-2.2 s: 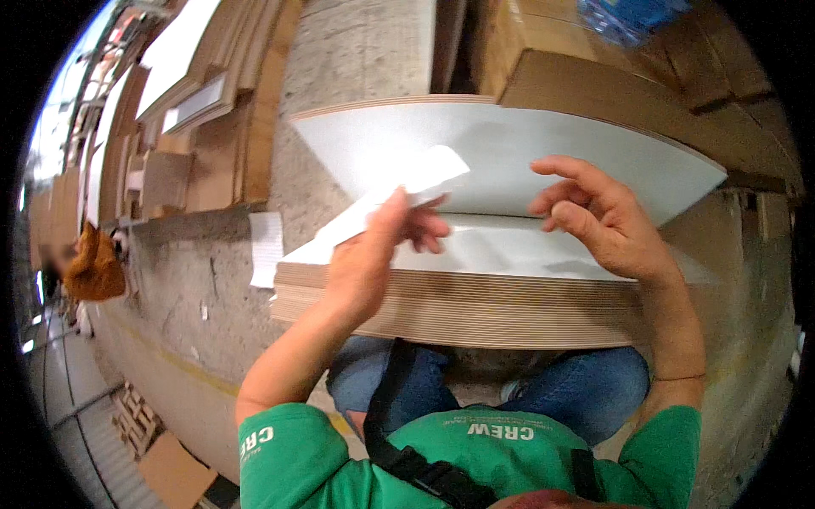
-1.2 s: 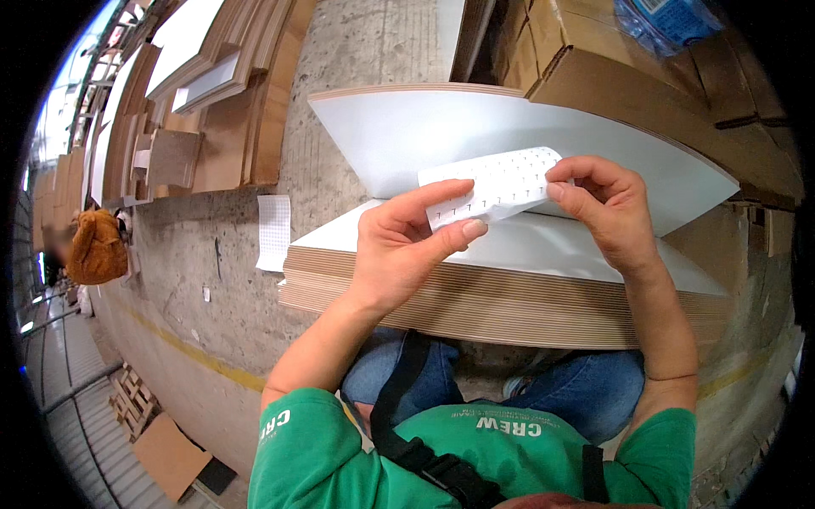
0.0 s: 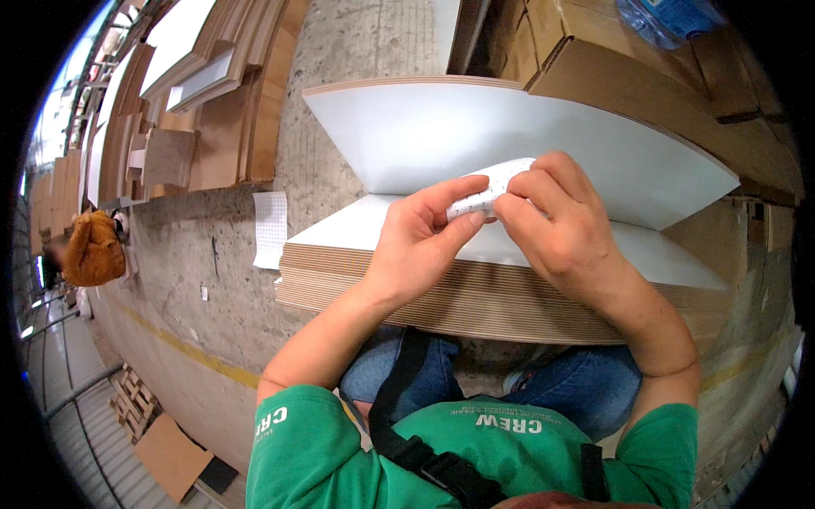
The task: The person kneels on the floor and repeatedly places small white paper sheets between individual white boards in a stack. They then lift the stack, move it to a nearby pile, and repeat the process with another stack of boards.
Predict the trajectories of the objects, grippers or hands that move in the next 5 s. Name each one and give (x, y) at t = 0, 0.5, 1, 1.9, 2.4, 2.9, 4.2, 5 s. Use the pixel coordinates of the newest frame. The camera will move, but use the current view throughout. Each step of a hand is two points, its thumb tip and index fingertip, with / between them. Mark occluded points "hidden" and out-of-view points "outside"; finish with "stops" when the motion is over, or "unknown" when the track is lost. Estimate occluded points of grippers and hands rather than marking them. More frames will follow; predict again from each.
white sticker sheet: (490, 188) (480, 197) (251, 142) (297, 128) (310, 112) (299, 111) (369, 203) (298, 142)
white board: (509, 140) (509, 140) (509, 140) (537, 146) (509, 143) (508, 147) hidden hidden
left hand: (482, 219)/(485, 183) (482, 225)/(488, 186) (240, 122)/(226, 117) (284, 114)/(275, 101) (298, 91)/(289, 96) (300, 102)/(286, 99) (389, 222)/(381, 162) (259, 133)/(243, 118)
right hand: (510, 214)/(505, 202) (504, 212)/(487, 189) (669, 169)/(673, 161) (706, 165)/(709, 154) (694, 162)/(700, 151) (705, 165)/(717, 152) (415, 212)/(406, 191) (626, 159)/(628, 153)

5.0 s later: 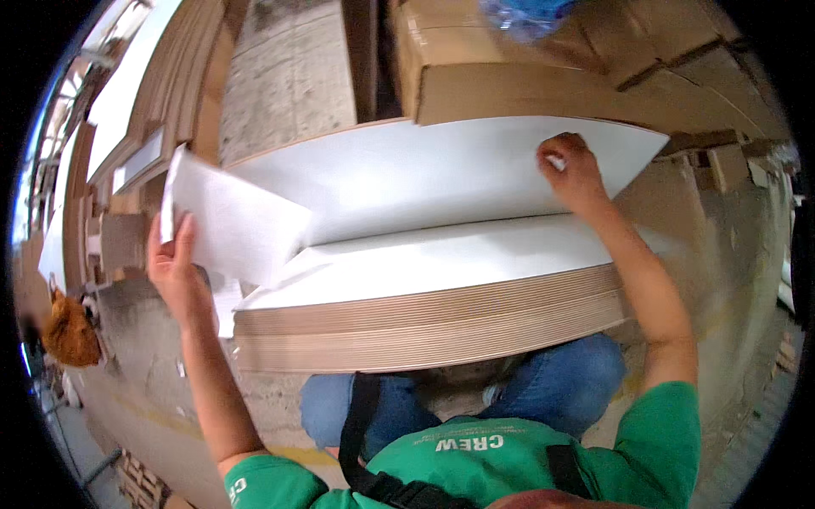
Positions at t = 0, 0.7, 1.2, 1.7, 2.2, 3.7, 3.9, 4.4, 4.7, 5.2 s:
white sticker sheet: (229, 223) (231, 194) (233, 193) (228, 190) (254, 182) (193, 160) (191, 195) (226, 228) (221, 227) (225, 209)
white board: (433, 174) (443, 171) (428, 172) (425, 191) hidden hidden hidden hidden hidden hidden
white board: hidden hidden hidden hidden (411, 171) (411, 171) (411, 171) (428, 189) (422, 193) (417, 196)
left hand: (193, 222)/(178, 207) (220, 176)/(215, 177) (213, 178)/(207, 178) (228, 192)/(211, 183) (266, 250)/(244, 206) (235, 209)/(210, 172) (186, 179)/(179, 181) (215, 207)/(205, 201) (215, 212)/(200, 204) (226, 202)/(209, 193)
right hand: (541, 163)/(543, 155) (602, 138)/(610, 121) (588, 167)/(589, 137) (609, 160)/(613, 135) (527, 226)/(524, 205) (453, 202)/(454, 187) (564, 157)/(565, 152) (601, 149)/(609, 143) (598, 155)/(608, 136) (600, 160)/(605, 148)

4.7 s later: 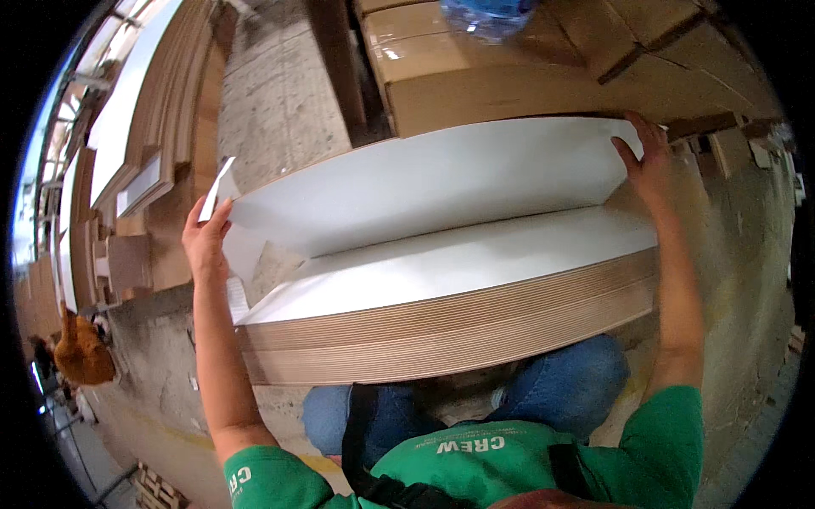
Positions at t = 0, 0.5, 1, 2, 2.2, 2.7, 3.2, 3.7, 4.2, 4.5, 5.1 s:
white sticker sheet: (232, 219) (236, 200) (283, 78) outside outside outside outside outside outside outside hidden
stack of white boards: (458, 308) (458, 308) (458, 308) (458, 308) (458, 308) (458, 308) (458, 308) (398, 318) (399, 238) (376, 215) (367, 213)
white board: (439, 178) (435, 182) (449, 200) hidden hidden hidden hidden hidden hidden hidden hidden
left hand: (225, 203)/(210, 196) (236, 191)/(219, 184) (272, 160)/(265, 131) (345, 13)/(355, 15) (325, 74)/(324, 69) outside (326, 21)/outside (262, 332)/(252, 320) (234, 261)/(237, 246) (228, 231)/(238, 214) (239, 258)/(242, 254)
right hand: (617, 136)/(626, 116) (619, 142)/(624, 129) (625, 175)/(637, 160) (606, 182)/(615, 158) (600, 181)/(609, 154) (602, 181)/(614, 151) (598, 292)/(600, 248) (571, 308)/(575, 264) (576, 219)/(574, 186) (538, 211)/(529, 181) (526, 217)/(527, 170)

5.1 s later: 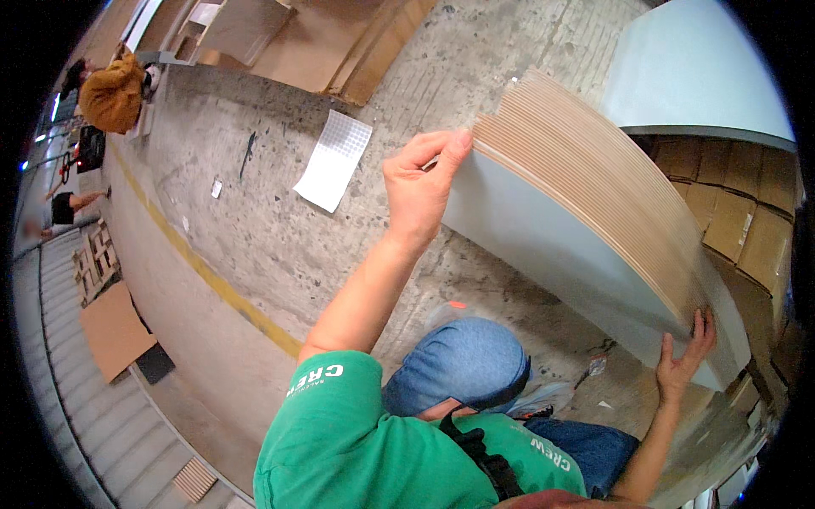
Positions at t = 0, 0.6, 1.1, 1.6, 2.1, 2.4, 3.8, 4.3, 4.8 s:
stack of white boards: (592, 216) (588, 233) (590, 239) (590, 232) (581, 225) stops
left hand: (465, 143)/(465, 139) (477, 139)/(474, 137) (471, 146)/(465, 139) (481, 129)/(478, 133) (479, 132)/(477, 126) (476, 128)/(475, 124) (502, 118)/(492, 121) (496, 127)/(490, 126) (494, 113)/(490, 126)
right hand: (670, 333)/(700, 311) (648, 311)/(676, 290) (633, 297)/(673, 271) (587, 266)/(618, 238) stops

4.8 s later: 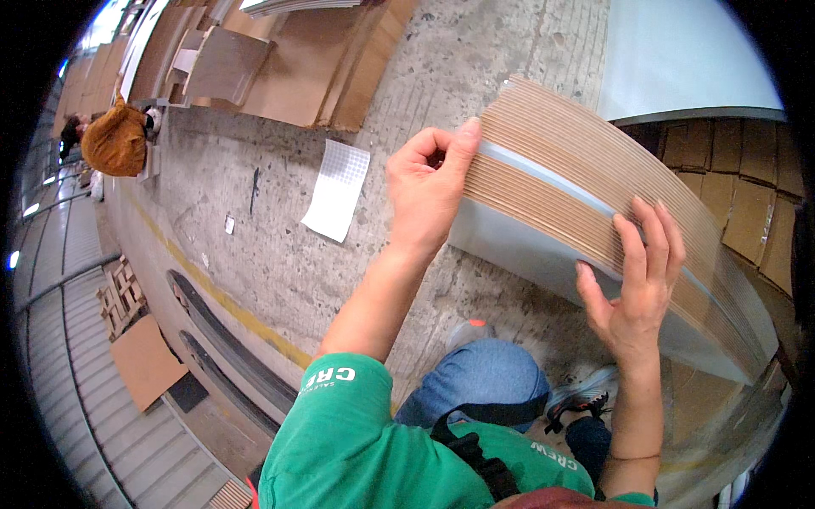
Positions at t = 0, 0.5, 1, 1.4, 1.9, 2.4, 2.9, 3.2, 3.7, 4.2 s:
stack of white boards: (586, 232) (592, 238) (591, 238) (593, 239) (593, 243) (575, 263) (576, 270) (576, 273) (579, 268) (581, 268)
left hand: (473, 134)/(472, 149) (476, 137)/(473, 137) (476, 132)/(475, 147) (481, 129)/(475, 132) (477, 139)/(474, 136) (463, 162)/(461, 163) (491, 119)/(481, 124) (482, 121)/(479, 113) (490, 116)/(485, 117) (490, 114)/(480, 124)

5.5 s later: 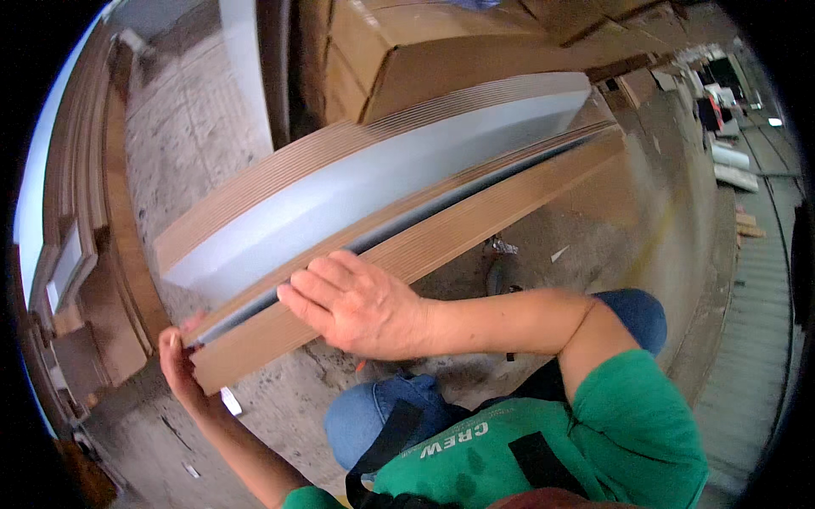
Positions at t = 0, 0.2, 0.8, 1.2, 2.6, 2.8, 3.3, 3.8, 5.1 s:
stack of white boards: (420, 244) (426, 258) (478, 239) (409, 290) (386, 241) (379, 239) (381, 302) (379, 463) hidden
left hand: (168, 345)/(182, 327) (168, 377)/(196, 348) (172, 403)/(204, 357) (198, 367)/(231, 328) (218, 341)/(227, 321) (215, 340)/(220, 321) (200, 421)/(208, 407) outside unknown
right hand: (327, 328)/(296, 293) (384, 361)/(349, 335) (619, 140)/(598, 134) (605, 147)/(587, 146) (601, 153)/(586, 155) (591, 142)/(577, 145) (616, 165)/(602, 171) (661, 179)/(642, 187) unknown

